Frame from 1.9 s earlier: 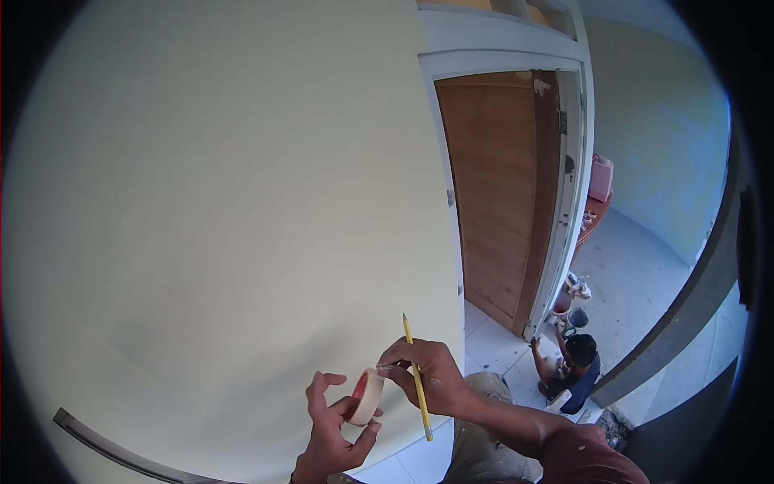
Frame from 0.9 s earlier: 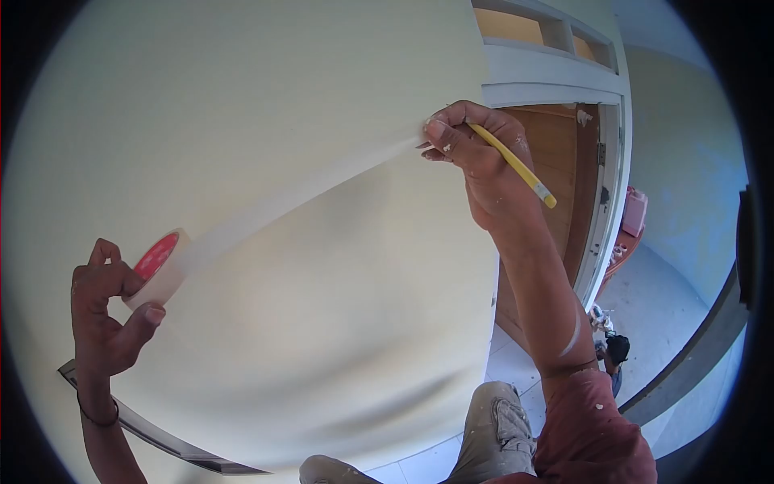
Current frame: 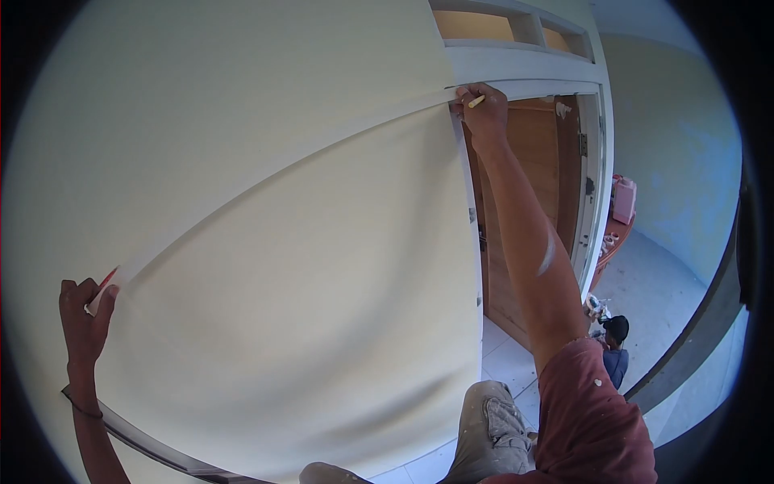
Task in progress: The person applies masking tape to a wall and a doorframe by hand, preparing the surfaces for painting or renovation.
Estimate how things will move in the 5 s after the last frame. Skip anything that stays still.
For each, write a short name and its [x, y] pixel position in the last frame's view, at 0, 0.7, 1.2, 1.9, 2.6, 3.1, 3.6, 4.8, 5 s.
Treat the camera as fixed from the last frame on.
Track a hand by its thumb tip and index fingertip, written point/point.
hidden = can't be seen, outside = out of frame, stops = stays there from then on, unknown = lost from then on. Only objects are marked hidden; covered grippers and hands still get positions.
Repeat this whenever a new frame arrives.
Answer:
masking tape roll with red core: [104, 292] [104, 282] [107, 276] [107, 277] hidden hidden hidden hidden hidden
left hand: [108, 287]/[95, 308] [108, 279]/[95, 297] [112, 276]/[98, 293] [115, 273]/[101, 294] [123, 255]/[105, 286] [124, 257]/[108, 285] [121, 261]/[113, 285] [123, 245]/[118, 262] [121, 243]/[119, 261]
right hand: [457, 89]/[455, 94] [452, 87]/[451, 96] [452, 88]/[453, 97] [450, 89]/[452, 97] [442, 92]/[445, 103] [441, 93]/[443, 102] [445, 92]/[445, 101] stops

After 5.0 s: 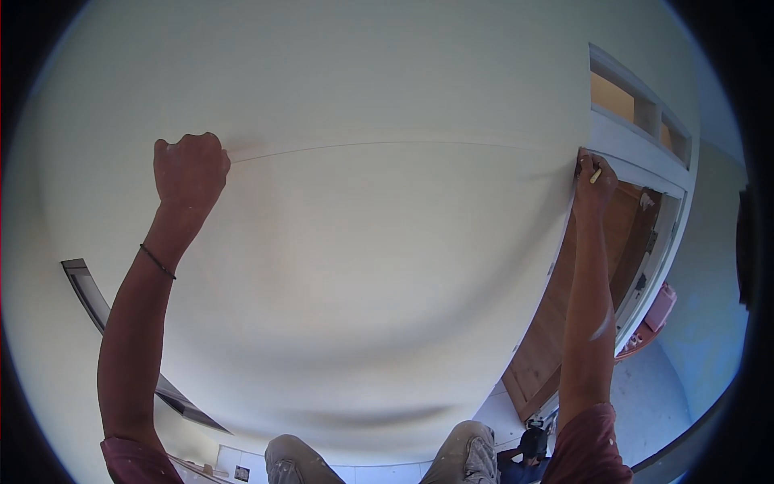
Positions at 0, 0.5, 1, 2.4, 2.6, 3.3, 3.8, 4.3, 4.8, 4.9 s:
masking tape roll with red core: hidden hidden hidden hidden hidden hidden [155, 185] [119, 198] hidden hidden
yellow pencil: [595, 175] [592, 175] [588, 174] [408, 188] [376, 186] [262, 197] [258, 197] stops
left hand: [211, 149]/[201, 166] [219, 146]/[204, 161] [218, 147]/[204, 162] [212, 151]/[199, 165] [214, 151]/[202, 165] [215, 154]/[200, 168] [175, 191]/[143, 195] [137, 193]/[113, 208] [150, 182]/[122, 199] [152, 181]/[126, 195]
right hand: [582, 149]/[580, 157] [584, 151]/[581, 160] [585, 152]/[589, 158] [398, 162]/[431, 128] [366, 163]/[396, 125] [246, 185]/[260, 143] [245, 187]/[256, 142] [245, 188]/[253, 141] stops

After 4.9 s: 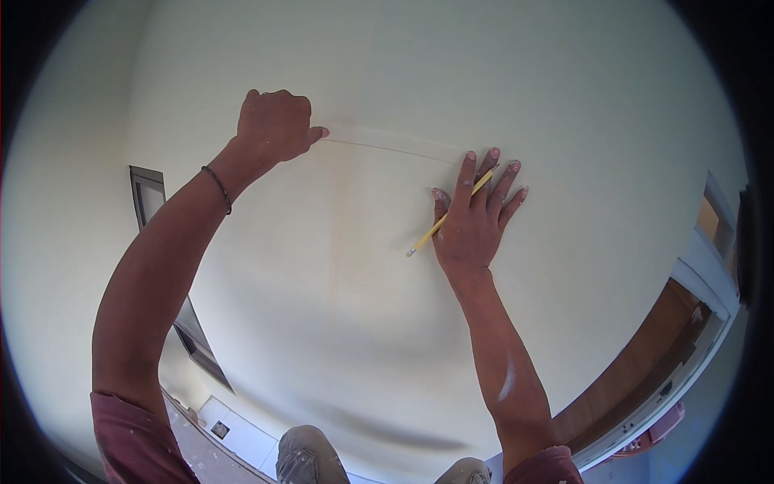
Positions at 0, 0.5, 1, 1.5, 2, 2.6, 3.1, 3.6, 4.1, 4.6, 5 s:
masking tape roll with red core: hidden hidden hidden hidden hidden [369, 169] [396, 174] [387, 169] stops
yellow pencil: [452, 211] [450, 208] [447, 205] [445, 203] [438, 196] stops
left hand: [323, 133]/[283, 133] [324, 131]/[285, 131] [326, 130]/[287, 131] [345, 132]/[310, 130] [414, 144]/[377, 134] [419, 149]/[404, 121] [440, 145]/[423, 150] [434, 137]/[421, 143] [430, 141]/[416, 145] [428, 137]/[417, 144] [421, 133]/[411, 144]

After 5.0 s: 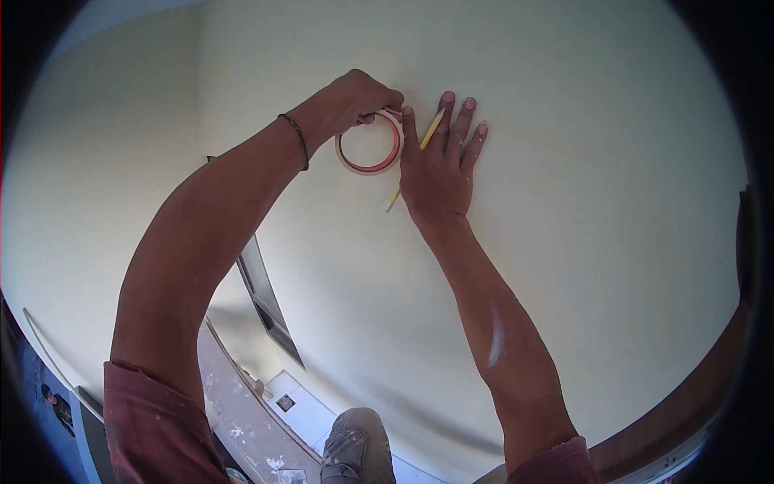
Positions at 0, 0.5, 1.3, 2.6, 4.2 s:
masking tape roll with red core: [368, 142] [368, 143] [371, 142] [263, 340] hidden
left hand: [395, 104]/[390, 115] [395, 106]/[389, 116] [393, 107]/[386, 113] [248, 299]/[259, 303] unknown
right hand: [422, 142]/[417, 111] [423, 142]/[416, 112] [423, 142]/[416, 112] [399, 151]/[406, 112] unknown

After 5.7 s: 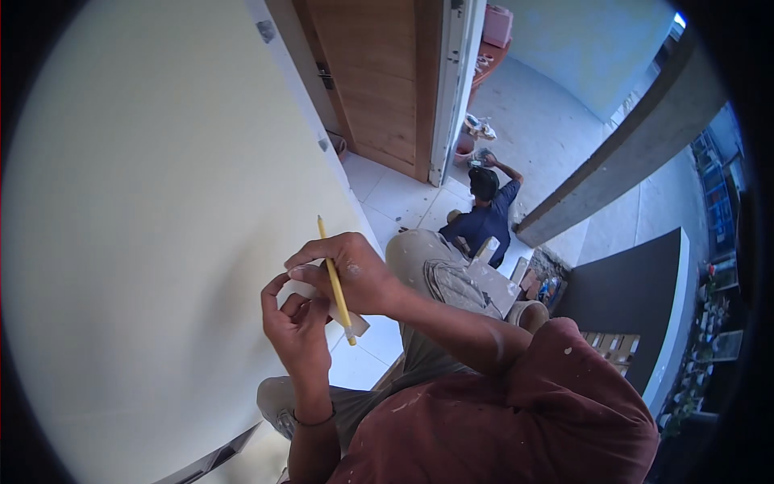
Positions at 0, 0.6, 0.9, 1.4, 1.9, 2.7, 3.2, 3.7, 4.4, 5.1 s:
masking tape roll with red core: [327, 302] [242, 165] hidden hidden hidden hidden hidden hidden hidden hidden
yellow pencil: [335, 281] [361, 228] hidden hidden hidden hidden hidden hidden hidden hidden
left hand: [316, 293]/[292, 276] [190, 128]/[202, 127] unknown
right hand: [297, 275]/[297, 265] [275, 242]/[274, 198] unknown

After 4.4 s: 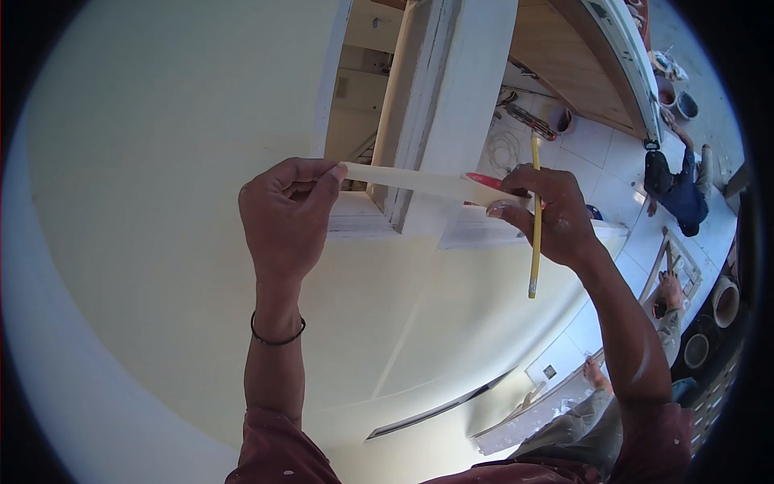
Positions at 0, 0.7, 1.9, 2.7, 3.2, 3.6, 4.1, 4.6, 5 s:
masking tape roll with red core: [493, 190] [521, 177] [534, 182] [539, 184] [537, 185] [539, 186] [538, 181] stops
yellow pencil: [537, 215] [543, 191] [548, 196] [554, 200] [552, 200] [552, 200] [550, 195] [546, 192] [542, 191]
left hand: [337, 169]/[333, 169] [318, 148]/[308, 155] [390, 146]/[379, 154] [394, 146]/[387, 150] [398, 148]/[391, 149] [402, 149]/[393, 149] stops
right hand: [492, 212]/[506, 198] [507, 176]/[518, 175] [525, 181]/[536, 183] [532, 183]/[544, 188] [532, 185]/[543, 189] [532, 185]/[542, 188] [530, 181]/[541, 187] stops

